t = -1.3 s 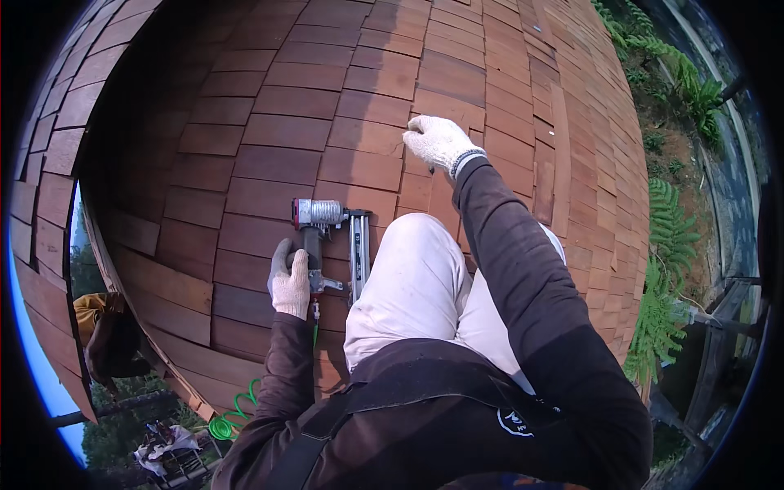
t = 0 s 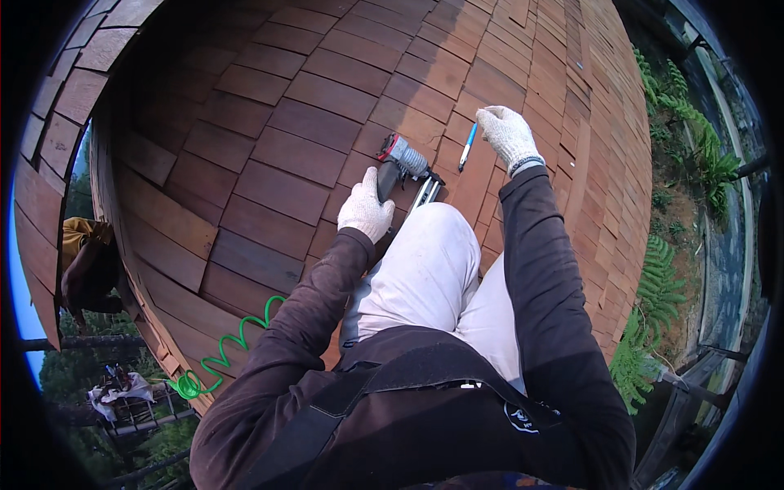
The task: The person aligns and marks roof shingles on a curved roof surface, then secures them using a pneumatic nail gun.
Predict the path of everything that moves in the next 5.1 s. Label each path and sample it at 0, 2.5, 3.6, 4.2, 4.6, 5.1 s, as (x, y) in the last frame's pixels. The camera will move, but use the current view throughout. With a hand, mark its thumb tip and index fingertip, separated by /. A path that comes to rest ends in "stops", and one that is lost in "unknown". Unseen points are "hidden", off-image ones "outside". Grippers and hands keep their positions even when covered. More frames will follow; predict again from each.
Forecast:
right hand: (480, 112)/(485, 114) (442, 141)/(446, 141) (442, 129)/(447, 140) (425, 136)/(431, 141) stops

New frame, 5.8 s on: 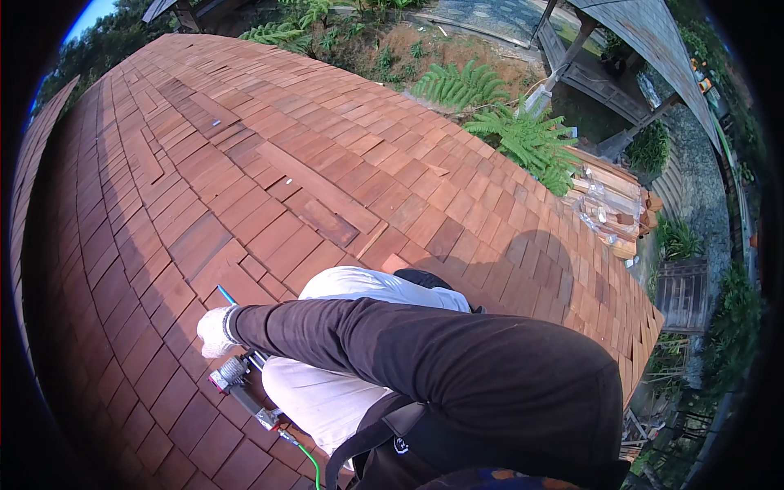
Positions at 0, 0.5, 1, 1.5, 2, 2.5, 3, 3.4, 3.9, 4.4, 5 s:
right hand: (210, 353)/(216, 344) (211, 353)/(218, 344) (211, 354)/(217, 343) (211, 352)/(218, 342) (213, 353)/(221, 345) (215, 345)/(219, 331) (227, 341)/(233, 328) (231, 326)/(238, 313) (206, 310)/(205, 305) (194, 474)/(182, 467) outside

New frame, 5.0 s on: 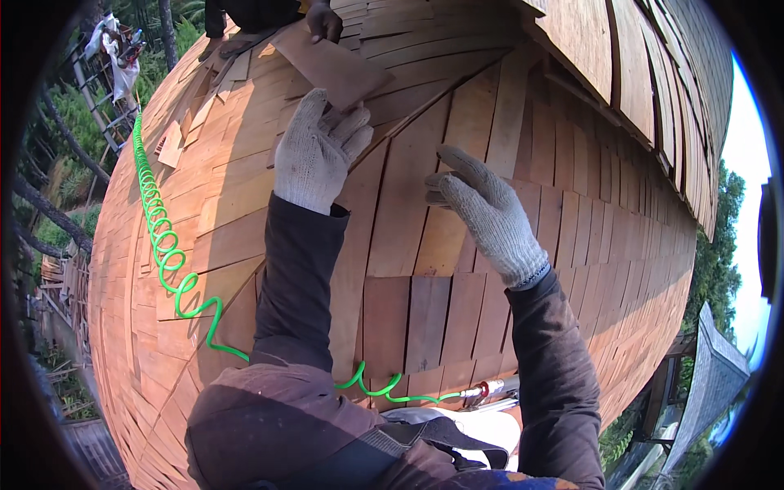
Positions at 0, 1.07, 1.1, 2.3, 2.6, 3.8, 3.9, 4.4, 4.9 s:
long reddish-brown wooden shingle: (333, 67) (414, 89) (421, 95) (476, 139) (493, 145) (533, 129) (531, 127) (536, 128) (538, 130)
left hand: (309, 100)/(329, 94) (436, 154)/(433, 147) (439, 159)/(437, 152) (503, 46)/(480, 19) (502, 55)/(482, 32) (521, 120)/(528, 95) (520, 116)/(526, 93) (523, 125)/(532, 101) (527, 132)/(535, 108)
right hand: (447, 183)/(445, 156) (501, 182)/(484, 164) (500, 182)/(483, 164) (484, 228)/(478, 210) (498, 230)/(486, 212) (525, 172)/(534, 162) (523, 171)/(530, 160) (525, 176)/(541, 159) (526, 178)/(538, 164)

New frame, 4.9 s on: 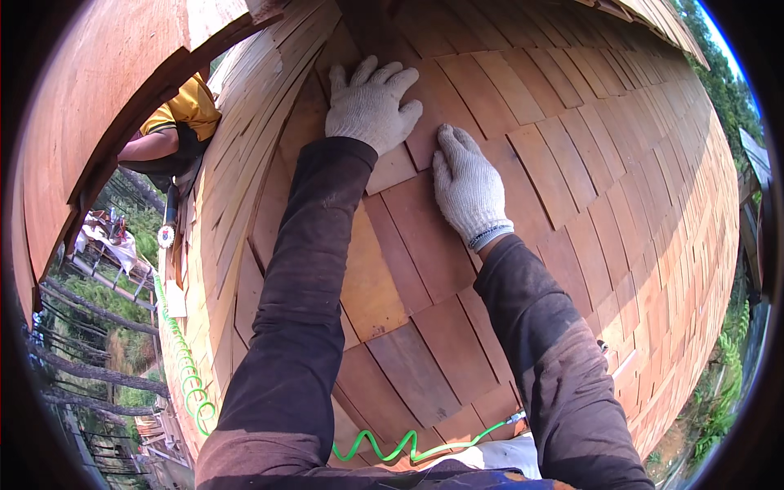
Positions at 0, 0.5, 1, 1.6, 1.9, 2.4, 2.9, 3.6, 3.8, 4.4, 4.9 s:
blue and white marker pen: (624, 365) (624, 365) (624, 365) (624, 365) (626, 359) (648, 328) (452, 116) (425, 117) (417, 107) (285, 65) hidden
long reddish-brown wooden shingle: (413, 96) (417, 101) (444, 114) (442, 121) (409, 87) stops
left hand: (413, 105)/(405, 73) (422, 116)/(419, 84) (431, 112)/(431, 84) (415, 114)/(416, 88) (422, 114)/(418, 91) (428, 108)/(426, 88) (444, 97)/(427, 87) (432, 86)/(420, 87) (429, 79)/(417, 86) (288, 7)/(300, 16) (319, 25)/(312, 14)
right hand: (441, 156)/(447, 128) (442, 175)/(449, 130) (447, 184)/(465, 135) (628, 354)/(639, 354) (621, 358)/(626, 358) (647, 326)/(652, 315) (455, 115)/(443, 120) (409, 179)/(432, 121) (406, 181)/(434, 124) (405, 177)/(433, 122) (412, 182)/(440, 126)

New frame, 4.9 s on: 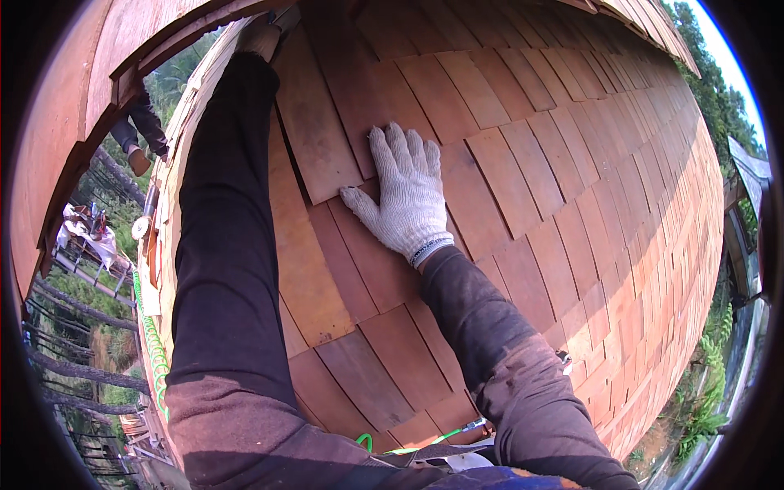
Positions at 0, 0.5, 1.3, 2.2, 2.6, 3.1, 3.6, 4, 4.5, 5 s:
blue and white marker pen: hidden hidden hidden hidden hidden (295, 27) (270, 30) hidden hidden hidden
left hand: (275, 25)/(270, 13) (275, 15)/(275, 5) (284, 8)/outside unknown
right hand: (353, 190)/(383, 130) (347, 191)/(380, 131) (345, 189)/(377, 127) (339, 159)/(369, 115) (340, 152)/(365, 95) (356, 152)/(381, 97) (337, 151)/(363, 92) stops

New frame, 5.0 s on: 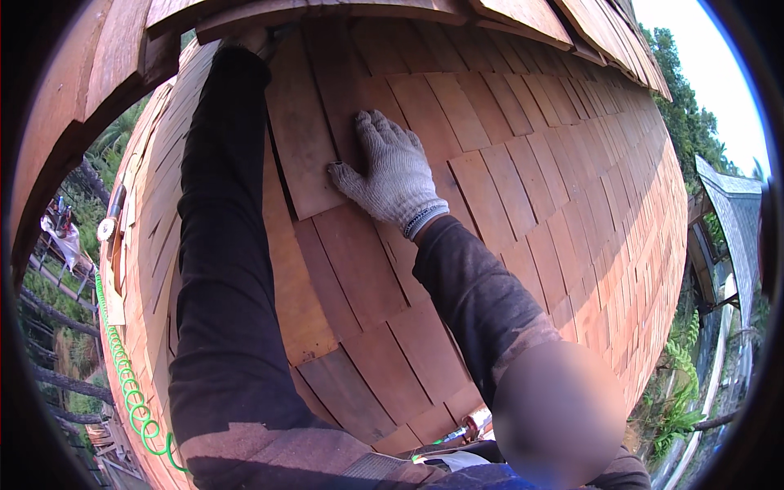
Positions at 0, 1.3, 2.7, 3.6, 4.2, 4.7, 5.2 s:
blue and white marker pen: hidden hidden (403, 131) (575, 369) (605, 434) (624, 435) (548, 454)
long reddish-brown wooden shingle: (339, 96) (409, 146) (637, 381) (623, 457) (615, 470) (600, 464) (595, 457)

